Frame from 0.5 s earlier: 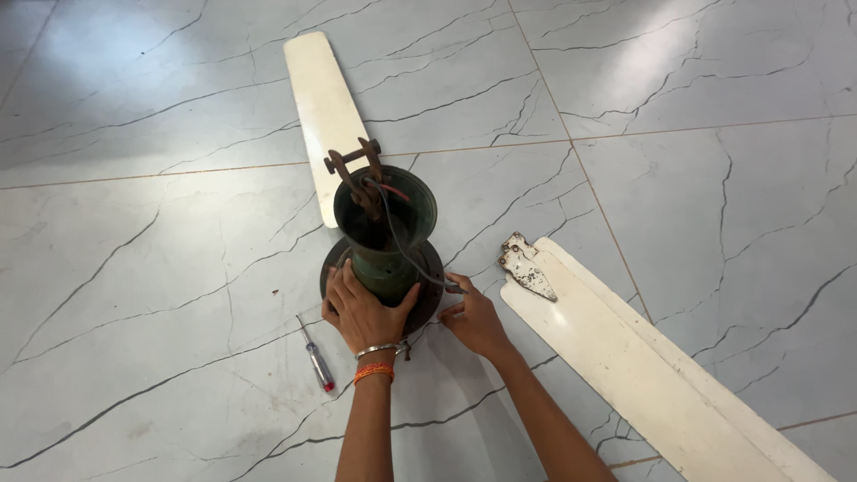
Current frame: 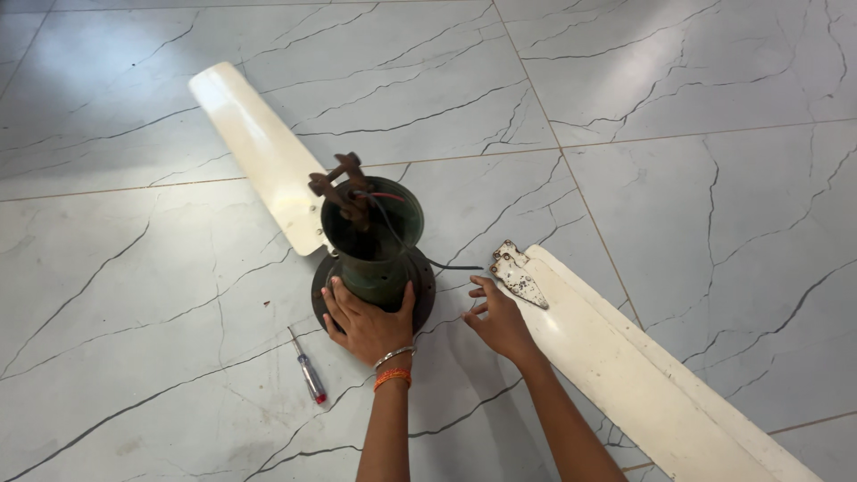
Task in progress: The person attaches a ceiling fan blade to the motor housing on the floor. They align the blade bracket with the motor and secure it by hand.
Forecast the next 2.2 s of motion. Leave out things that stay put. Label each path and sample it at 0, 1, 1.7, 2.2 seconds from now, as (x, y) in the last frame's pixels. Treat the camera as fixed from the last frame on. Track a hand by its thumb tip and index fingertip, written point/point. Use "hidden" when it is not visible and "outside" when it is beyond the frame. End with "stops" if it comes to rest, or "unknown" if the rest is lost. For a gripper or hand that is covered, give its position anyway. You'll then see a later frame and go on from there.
right hand: (464, 317)/(473, 279) (504, 295)/(512, 260) (493, 290)/(509, 257) (499, 288)/(509, 260)

